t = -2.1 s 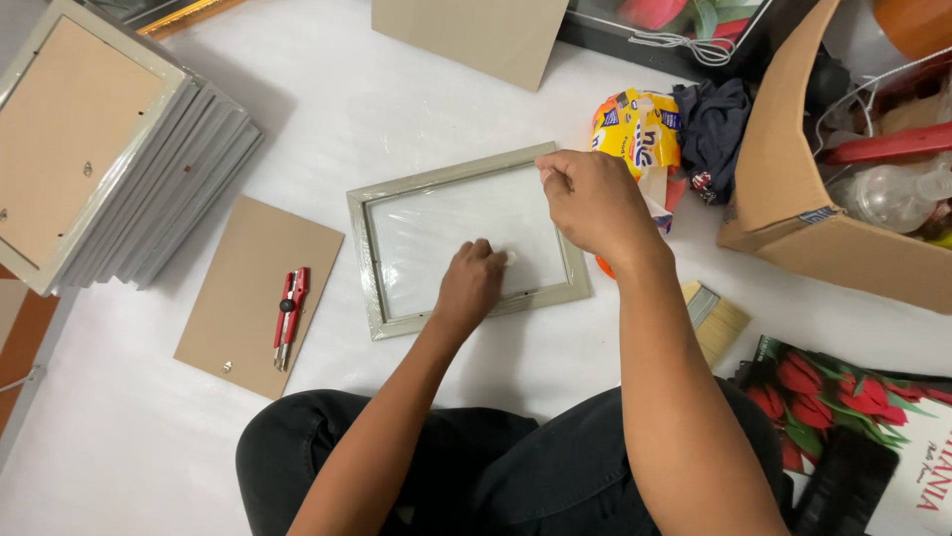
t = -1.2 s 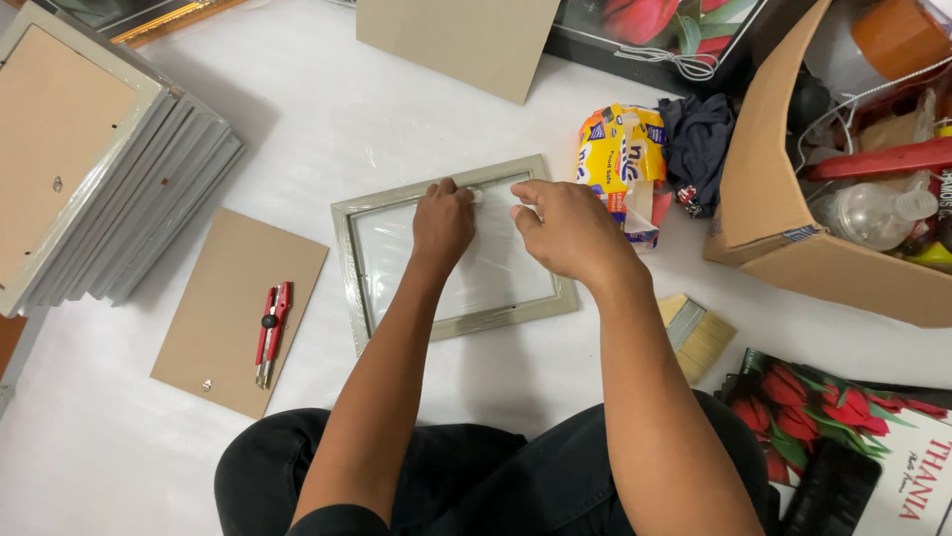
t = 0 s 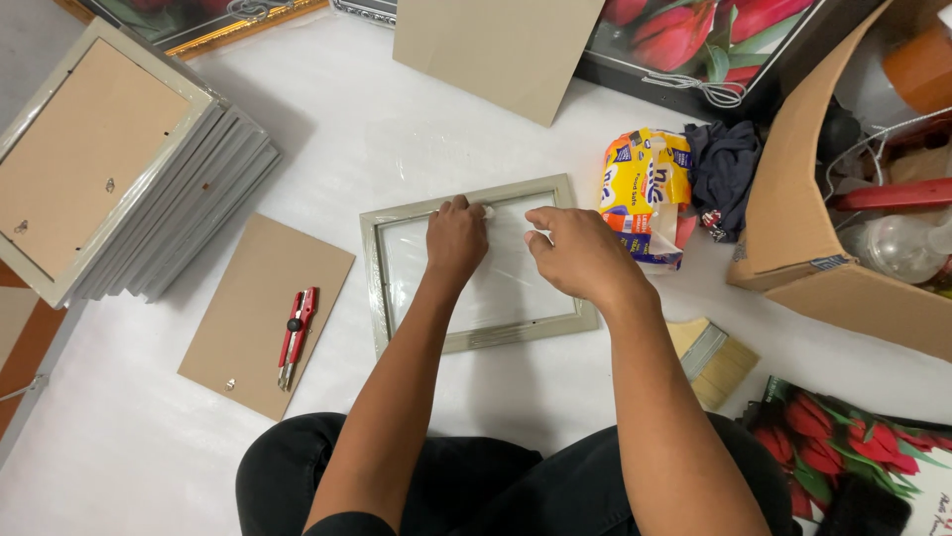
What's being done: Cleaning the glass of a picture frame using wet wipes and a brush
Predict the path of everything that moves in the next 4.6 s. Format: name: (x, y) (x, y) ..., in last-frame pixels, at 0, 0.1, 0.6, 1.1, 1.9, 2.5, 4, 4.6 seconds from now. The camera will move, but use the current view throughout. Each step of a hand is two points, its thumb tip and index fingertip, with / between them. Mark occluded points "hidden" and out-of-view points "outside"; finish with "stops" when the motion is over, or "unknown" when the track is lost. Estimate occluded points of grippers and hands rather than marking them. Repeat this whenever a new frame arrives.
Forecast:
crumpled white wet wipe: (488, 213) (488, 233) (493, 308) (465, 218) (463, 260) (459, 273) (440, 312) (416, 219)
left hand: (479, 223)/(478, 220) (480, 240)/(480, 238) (479, 313)/(483, 312) (455, 227)/(456, 223) (453, 265)/(455, 266) (450, 277)/(451, 280) (428, 322)/(432, 323) (400, 225)/(403, 221)
right hand: (539, 238)/(538, 220) (540, 238)/(539, 221) (536, 244)/(534, 225) (523, 244)/(527, 224) (515, 260)/(518, 236) (512, 263)/(515, 240) (495, 298)/(495, 279) (486, 301)/(489, 278)

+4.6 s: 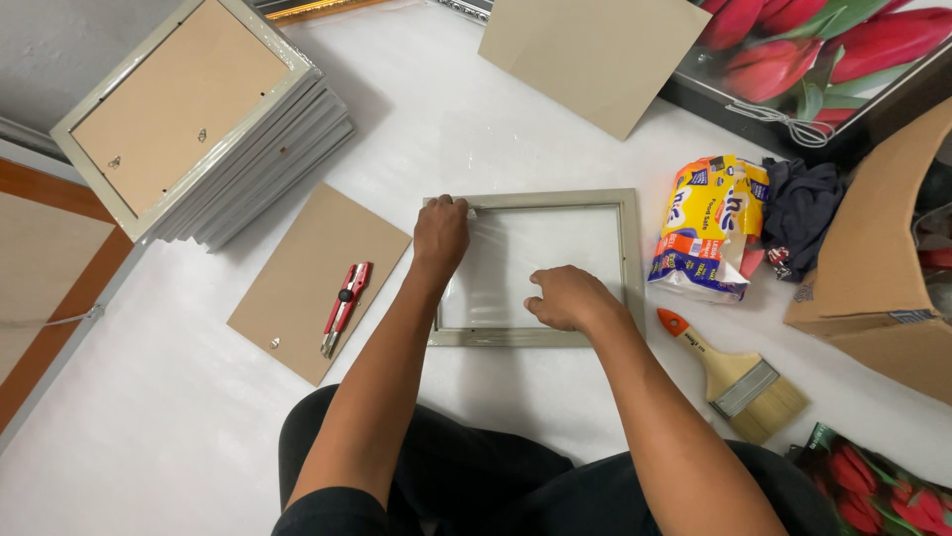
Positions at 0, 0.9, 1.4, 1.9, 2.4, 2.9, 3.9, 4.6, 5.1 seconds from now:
crumpled white wet wipe: (472, 214) hidden hidden hidden hidden hidden (476, 311) (479, 315) (487, 311)
left hand: (456, 218)/(458, 215) (458, 287)/(460, 286) (455, 226)/(456, 223) (459, 321)/(460, 325) (459, 234)/(458, 234) (469, 276)/(471, 274) (442, 246)/(429, 222) (449, 255)/(441, 234) (450, 253)/(443, 235)
right hand: (537, 303)/(539, 282) (536, 308)/(538, 285) (531, 308)/(535, 284) (533, 308)/(536, 286) (534, 307)/(536, 285) (540, 305)/(539, 286) (476, 364)/(489, 321) (480, 318)/(483, 295) (498, 315)/(493, 317)

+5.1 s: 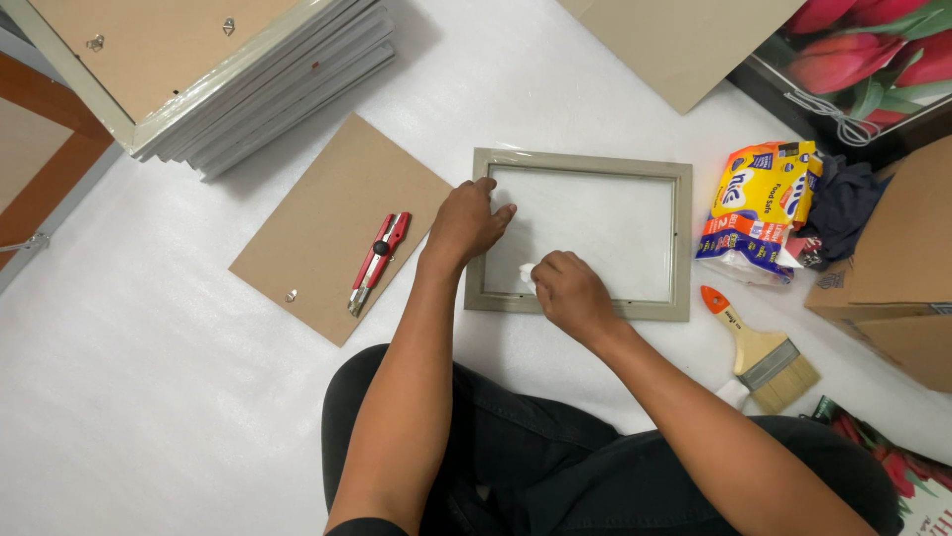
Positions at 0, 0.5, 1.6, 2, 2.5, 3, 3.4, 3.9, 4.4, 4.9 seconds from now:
crumpled white wet wipe: (530, 275) (542, 265) (551, 175) (556, 201) (570, 184) (583, 167) (609, 268) (601, 197) (610, 179) (624, 257)
left hand: (504, 209)/(488, 189) (505, 207)/(489, 186) (506, 228)/(490, 189) (503, 229)/(495, 199) (553, 234)/(554, 219) (546, 233)/(551, 218) (574, 247)/(574, 222) (582, 244)/(579, 225) stops
right hand: (541, 281)/(536, 282) (540, 311)/(537, 267) (537, 219)/(548, 186) (544, 251)/(553, 213) (556, 298)/(572, 256) (573, 213)/(581, 174) (586, 320)/(591, 274) (600, 258)/(597, 204) (619, 236)/(610, 187) (622, 318)/(619, 266)

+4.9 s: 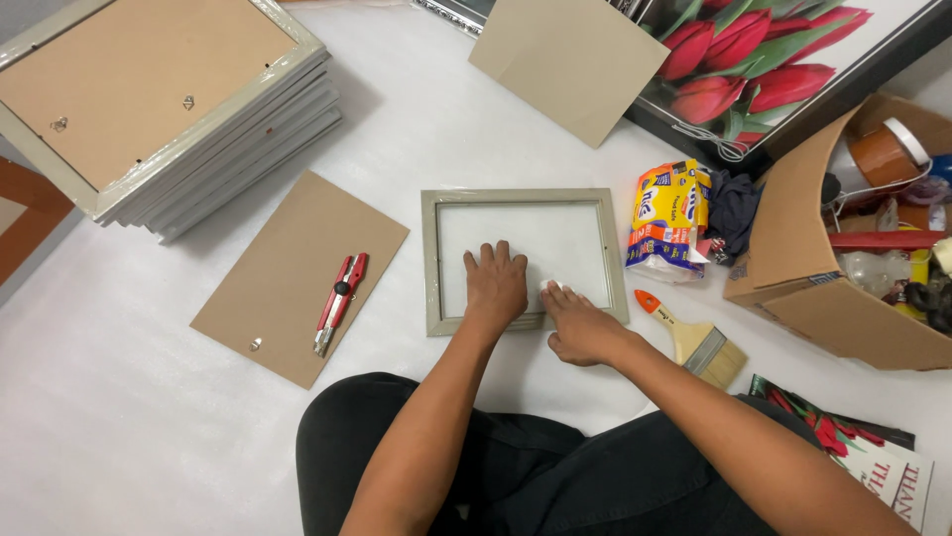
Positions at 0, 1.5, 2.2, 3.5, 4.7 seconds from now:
crumpled white wet wipe: (549, 286) (562, 241) (577, 273) (580, 264) (522, 286)
left hand: (511, 283)/(514, 269) (509, 285)/(513, 274) (519, 289)/(514, 273) (520, 289)/(513, 272) (444, 240)/(426, 230)
right hand: (555, 337)/(546, 295) (561, 280)/(563, 245) (582, 315)/(578, 279) (574, 299)/(579, 271) (527, 296)/(529, 293)

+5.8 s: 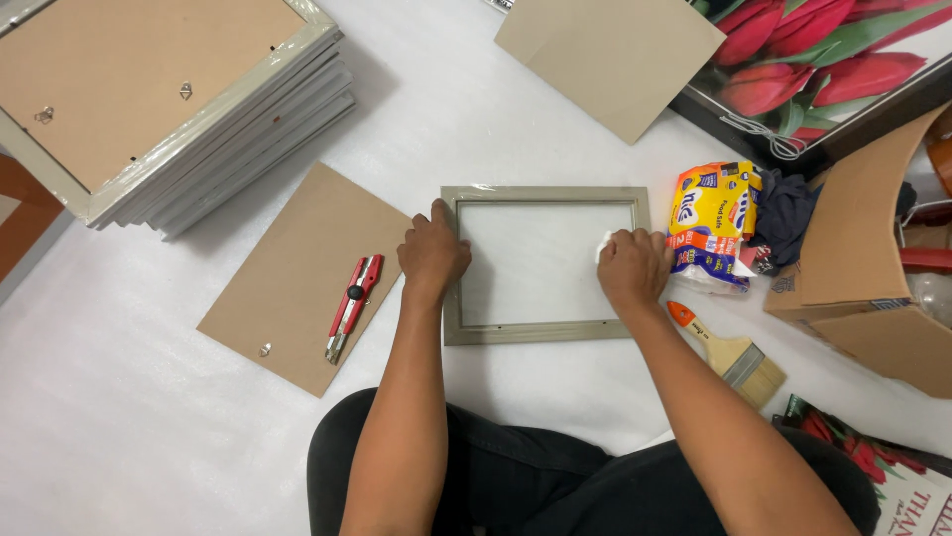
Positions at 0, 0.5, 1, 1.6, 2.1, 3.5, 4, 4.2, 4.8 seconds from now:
crumpled white wet wipe: (604, 247) (589, 235) (575, 224) (608, 253) hidden (389, 282) stops
wide paintbrush with orange-tipped handle: (729, 356) (729, 356) (729, 356) (729, 356) (722, 358) (575, 309) (674, 305) (691, 292) (667, 249)
left hand: (463, 247)/(436, 207) (457, 246)/(441, 205) (451, 245)/(441, 203) (614, 276)/(604, 236) (407, 242)/(393, 231) (470, 235)/(432, 210) (476, 236)/(436, 213) stops
right hand: (612, 244)/(615, 245) (471, 229)/(474, 231) (582, 219)/(584, 222) (620, 253)/(616, 244) (718, 340)/(716, 329) (583, 314)/(576, 303) (685, 302)/(671, 293) (683, 276)/(716, 288) (660, 225)/(670, 236)

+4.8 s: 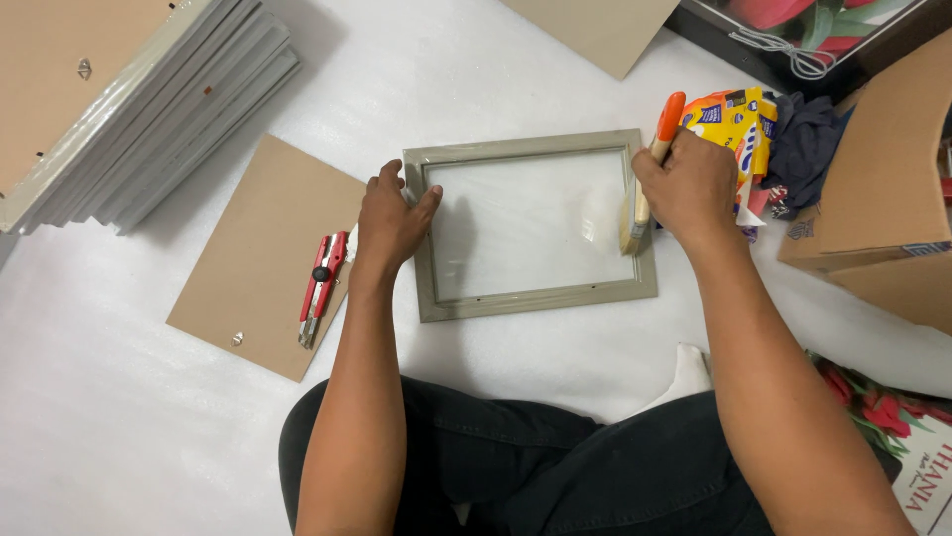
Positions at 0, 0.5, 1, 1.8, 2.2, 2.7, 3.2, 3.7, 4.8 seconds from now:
wide paintbrush with orange-tipped handle: (646, 186) (641, 123) (589, 187) (443, 204) (442, 235) (619, 238) (533, 245) (555, 239) (540, 246)
left hand: (435, 191)/(395, 169) (440, 193)/(405, 174) (415, 193)/(391, 171) (391, 188)/(378, 167) (395, 189)/(384, 168) (402, 189)/(387, 169) (421, 186)/(395, 165) (504, 223)/(486, 165) (544, 248)/(526, 234)
right hand: (645, 157)/(659, 168) (644, 115)/(655, 115) (590, 197)/(593, 175) (480, 192)/(470, 186) (479, 219)/(478, 213) (646, 220)/(652, 245) (563, 241)/(555, 226) (575, 238)/(561, 226) (595, 190)/(602, 169)

